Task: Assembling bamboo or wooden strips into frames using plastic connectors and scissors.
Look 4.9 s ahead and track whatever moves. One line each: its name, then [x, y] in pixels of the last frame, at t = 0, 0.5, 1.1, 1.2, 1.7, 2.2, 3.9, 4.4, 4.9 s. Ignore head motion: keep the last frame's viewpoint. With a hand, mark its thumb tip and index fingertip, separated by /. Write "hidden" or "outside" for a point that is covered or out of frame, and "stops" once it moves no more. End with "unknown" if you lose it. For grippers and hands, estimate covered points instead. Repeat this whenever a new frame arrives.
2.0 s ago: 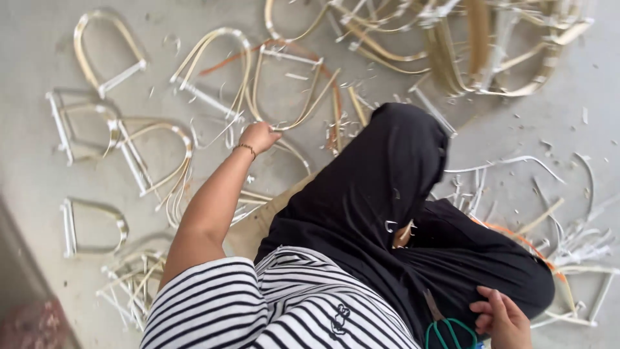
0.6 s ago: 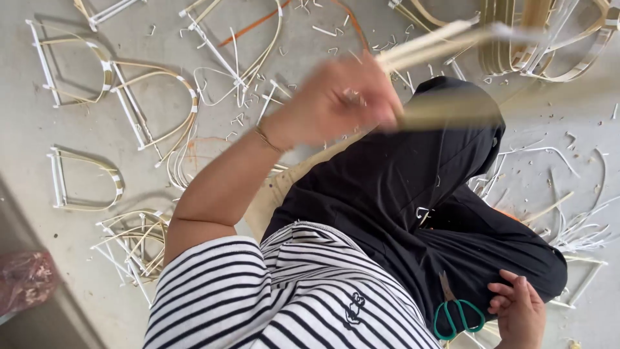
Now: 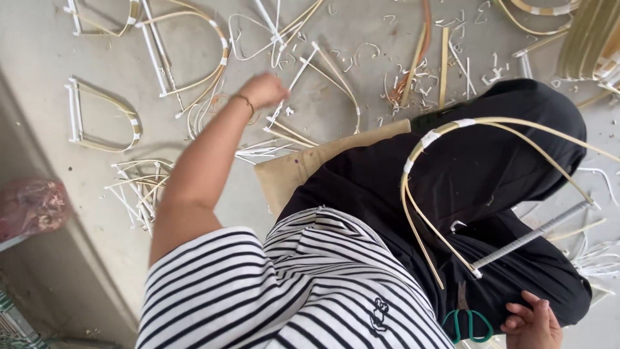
U-shaped bamboo frame with white bindings: [315, 97] [328, 92] outside hidden hidden hidden outside [257, 14] [274, 50]
U-shaped bamboo frame with white bindings: [281, 19] [281, 19] [281, 19] [281, 19] [281, 19] [281, 19] [281, 19] [281, 19] outside
left hand: [288, 94]/[276, 95] [285, 112]/[287, 114] [541, 52]/[569, 11] outside outside unknown
right hand: [547, 305]/[524, 300] [551, 307]/[529, 302] [567, 324]/[567, 309] outside outside outside unknown

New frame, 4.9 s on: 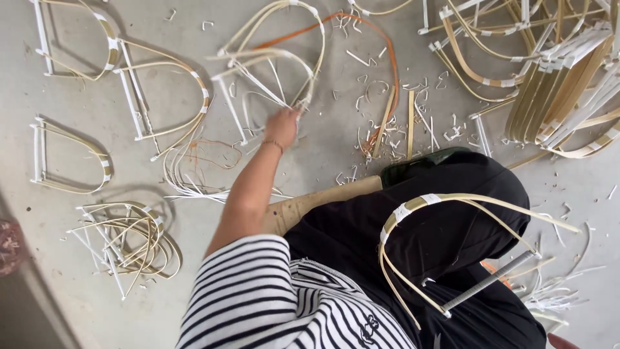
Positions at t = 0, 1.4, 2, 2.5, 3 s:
U-shaped bamboo frame with white bindings: [276, 53] outside outside outside outside
left hand: [292, 119]/[297, 112] outside outside outside outside
right hand: [570, 322]/[566, 311] [606, 336]/[597, 315] outside outside outside

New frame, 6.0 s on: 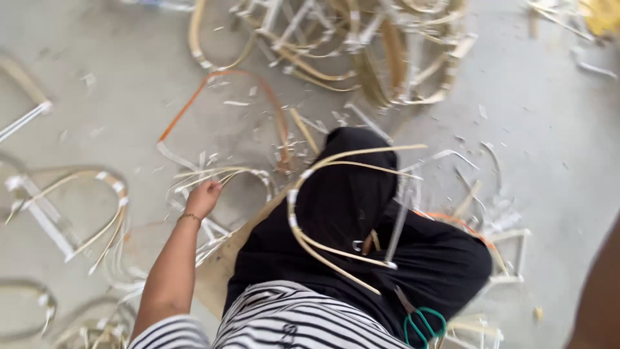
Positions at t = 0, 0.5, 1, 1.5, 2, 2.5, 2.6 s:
U-shaped bamboo frame with white bindings: [223, 199] [246, 182] [246, 182] [246, 182] hidden hidden hidden
U-shaped bamboo frame with two white crossbars: [77, 213] [77, 213] [130, 165] [314, 65] hidden outside hidden
left hand: [221, 186]/[218, 186] [181, 186]/[145, 175] [186, 166]/[178, 165] [209, 61]/[214, 94] outside [526, 179]/[512, 172] outside

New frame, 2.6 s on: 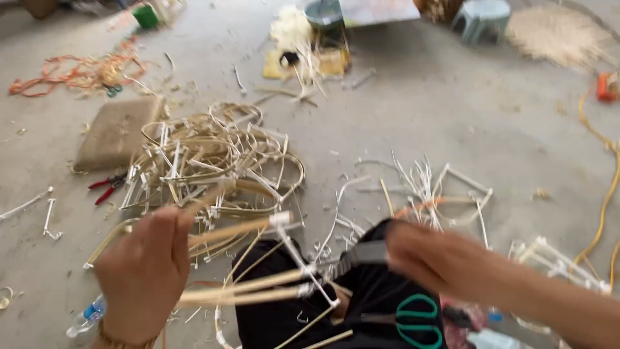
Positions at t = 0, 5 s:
U-shaped bamboo frame with two white crossbars: [242, 262] outside
left hand: [185, 221]/[172, 219] outside

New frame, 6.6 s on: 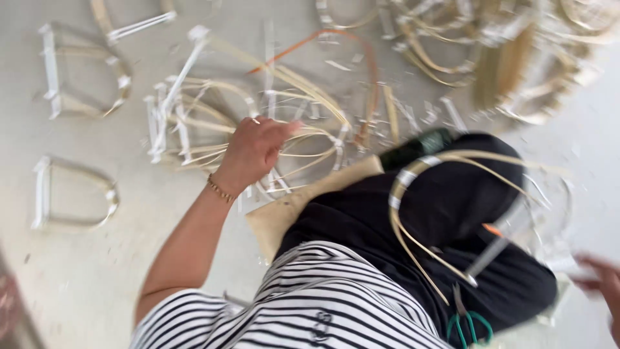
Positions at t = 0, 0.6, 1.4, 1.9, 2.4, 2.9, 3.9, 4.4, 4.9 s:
U-shaped bamboo frame with white crossbar: [455, 213] [455, 213] [455, 213] [455, 213] [455, 213] [455, 213] [455, 213] [411, 169] [409, 181]
single bent bamboo strip: [271, 87] [563, 244] outside outside [546, 144] [508, 191] hidden hidden hidden
white connector rod: [182, 73] outside outside outside [596, 239] [598, 347] [463, 342] [502, 292] [495, 257]
left hand: [276, 143]/[298, 124] [482, 290]/[485, 267] outside outside outside outside/[479, 321] unknown
right hand: [603, 264]/[582, 261] outside outside outside [481, 255]/[505, 249] outside [485, 340]/[474, 328] [543, 287]/[518, 271] [520, 246]/[496, 235]

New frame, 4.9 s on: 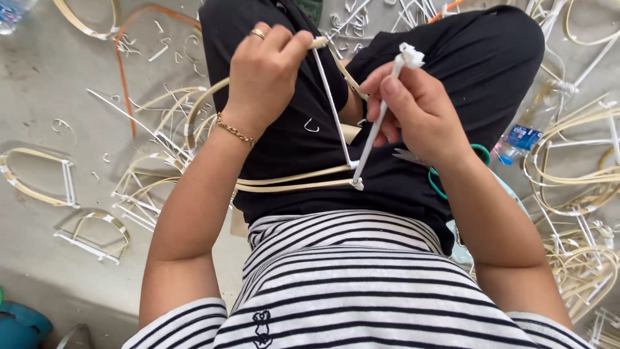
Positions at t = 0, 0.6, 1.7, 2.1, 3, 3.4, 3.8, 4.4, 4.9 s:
U-shaped bamboo frame with white crossbar: [271, 121] [278, 125] [280, 128] [277, 126] [280, 130] [281, 131] [280, 134] [279, 134] [289, 131]
white connector rod: [381, 116] [360, 140] [353, 142] [354, 140] [358, 144] [358, 143] [357, 142] [357, 143] [363, 141]
left hand: [304, 50]/[310, 33] [339, 84]/[346, 46] [353, 121]/[346, 109] [356, 121]/[347, 107] [358, 128]/[352, 110] [358, 116]/[355, 83] [363, 101]/[353, 93] [365, 105]/[353, 101] [358, 110]/[365, 108]
right hand: [390, 79]/[368, 89] [353, 116]/[345, 126] [400, 106]/[413, 98] [419, 112]/[421, 73] [372, 124]/[370, 100] [378, 117]/[371, 98] [368, 117]/[385, 110] [382, 118]/[395, 111] [386, 87]/[393, 78]

